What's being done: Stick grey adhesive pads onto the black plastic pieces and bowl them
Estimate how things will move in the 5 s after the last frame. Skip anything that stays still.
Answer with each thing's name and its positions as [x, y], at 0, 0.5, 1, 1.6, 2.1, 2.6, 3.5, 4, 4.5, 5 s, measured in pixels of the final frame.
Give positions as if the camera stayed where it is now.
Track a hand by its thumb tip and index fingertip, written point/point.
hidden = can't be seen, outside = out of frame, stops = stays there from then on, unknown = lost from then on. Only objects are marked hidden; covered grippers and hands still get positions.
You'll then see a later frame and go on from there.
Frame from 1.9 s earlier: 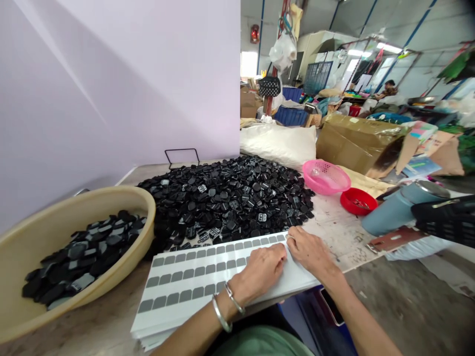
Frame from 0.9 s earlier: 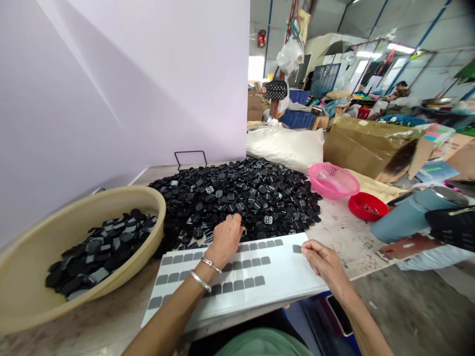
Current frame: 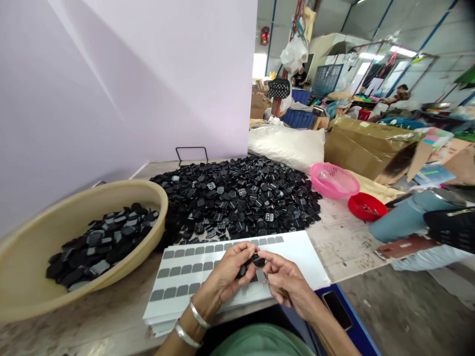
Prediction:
small metal blade tool: [266, 278] [266, 283] [279, 265] [278, 267] [301, 242] [303, 245] [309, 252] [312, 260] [289, 280] [272, 264]
black plastic piece with grey pad: [243, 269] [253, 261] [255, 264] [255, 264] hidden hidden hidden hidden hidden hidden
black plastic piece: [259, 261] [264, 261] [266, 265] [266, 265] [249, 250] hidden hidden hidden hidden hidden
black plastic piece: hidden hidden hidden hidden hidden hidden hidden hidden [253, 245] [257, 266]
grey adhesive pad: [261, 276] [259, 284] [267, 262] [266, 263] hidden hidden hidden hidden hidden hidden
grey adhesive pad: [279, 239] [279, 239] [279, 239] [279, 239] [279, 239] [279, 239] [303, 250] [305, 258] [283, 269] [260, 263]
left hand: [258, 246]/[258, 254] [269, 272]/[266, 255] [269, 278]/[267, 258] [270, 269]/[268, 259] [260, 254]/[262, 252] [274, 257]/[279, 255] [184, 210]/[177, 202] [268, 218]/[271, 214] [256, 242]/[255, 233] [264, 278]/[262, 258]
right hand: [266, 274]/[257, 254] [272, 283]/[262, 262] [281, 269]/[271, 260] [281, 271]/[270, 262] [306, 245]/[300, 243] [288, 237]/[287, 242] [308, 250]/[306, 252] [311, 257]/[306, 258] [285, 268]/[275, 259] [275, 269]/[266, 263]

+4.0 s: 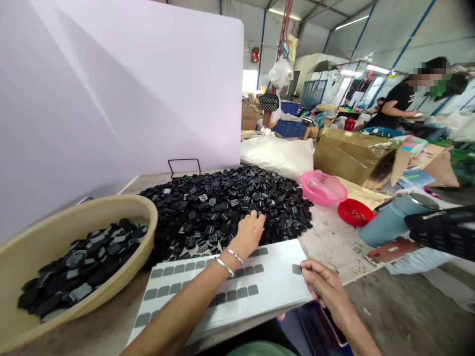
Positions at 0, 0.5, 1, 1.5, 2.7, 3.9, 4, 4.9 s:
small metal blade tool: [304, 271] [281, 293] [264, 278] [264, 279] [281, 252] [295, 259] [295, 262] [267, 300]
black plastic piece: hidden [245, 259] [249, 280] [250, 281] hidden hidden hidden hidden
grey adhesive pad: [297, 269] [275, 282] [251, 277] [249, 280] hidden hidden hidden hidden
grey adhesive pad: [263, 251] [263, 251] [263, 251] [263, 251] [263, 251] [289, 257] [288, 260] [265, 299]
left hand: [261, 229]/[264, 225] [248, 255]/[247, 245] [255, 293]/[254, 272] [256, 293]/[255, 273] unknown
right hand: [303, 268]/[298, 269] [277, 281]/[267, 271] [267, 282]/[258, 277] [267, 284]/[258, 280] [287, 254]/[282, 253] [293, 255]/[293, 264] [293, 258]/[292, 265] [268, 300]/[258, 278]

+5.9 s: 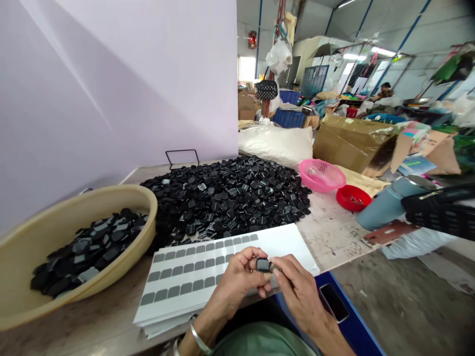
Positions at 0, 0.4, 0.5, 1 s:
left hand: [276, 276]/[267, 259] [276, 274]/[269, 259] [272, 260]/[272, 259] [264, 246]/[270, 258]

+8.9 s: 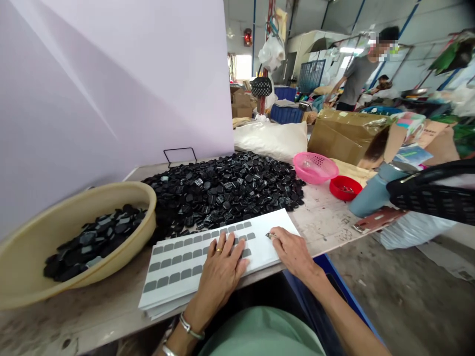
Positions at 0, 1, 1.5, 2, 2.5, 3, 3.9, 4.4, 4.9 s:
small metal blade tool: [270, 235] [280, 227] [281, 228] [282, 230] [281, 229] [282, 229] [272, 230] hidden hidden
left hand: [245, 259]/[245, 242] [248, 255]/[246, 238] [247, 254]/[246, 238] [248, 255]/[247, 239] [248, 256]/[247, 240] [247, 256]/[245, 239] [241, 258]/[244, 242] [256, 263]/[257, 240] [257, 265]/[259, 240]
right hand: [277, 237]/[270, 236] [282, 231]/[277, 227] [281, 231]/[278, 227] [281, 232]/[279, 228] [282, 232]/[278, 229] [285, 233]/[278, 230] [278, 232]/[273, 229] [263, 234]/[260, 236] [259, 231]/[259, 236]

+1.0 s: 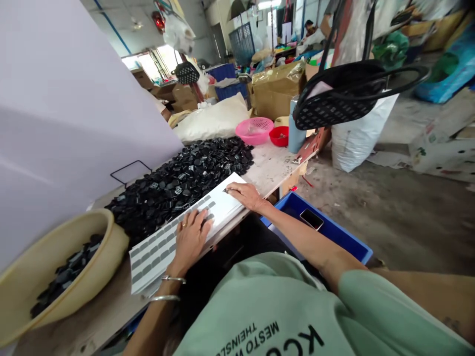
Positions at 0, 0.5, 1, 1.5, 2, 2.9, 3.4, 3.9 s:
left hand: [209, 223]/[207, 212] [209, 222]/[207, 212] [209, 223]/[207, 212] [209, 223]/[207, 213] [208, 224]/[206, 213] [206, 228]/[206, 216] [220, 225]/[217, 210] [220, 226]/[217, 209]
right hand: [229, 192]/[225, 191] [227, 193]/[226, 191] [227, 193]/[227, 192] [227, 193]/[227, 192] [230, 192]/[226, 193] [228, 195]/[226, 195] [218, 202]/[218, 205] [212, 201]/[215, 205]

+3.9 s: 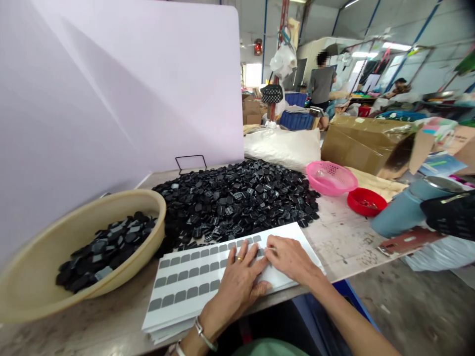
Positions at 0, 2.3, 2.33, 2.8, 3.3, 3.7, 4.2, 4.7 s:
small metal blade tool: hidden hidden hidden hidden hidden [291, 279] [286, 281] [278, 287]
grey adhesive pad: [262, 252] hidden hidden hidden [280, 292] [279, 277] [274, 279] [267, 285]

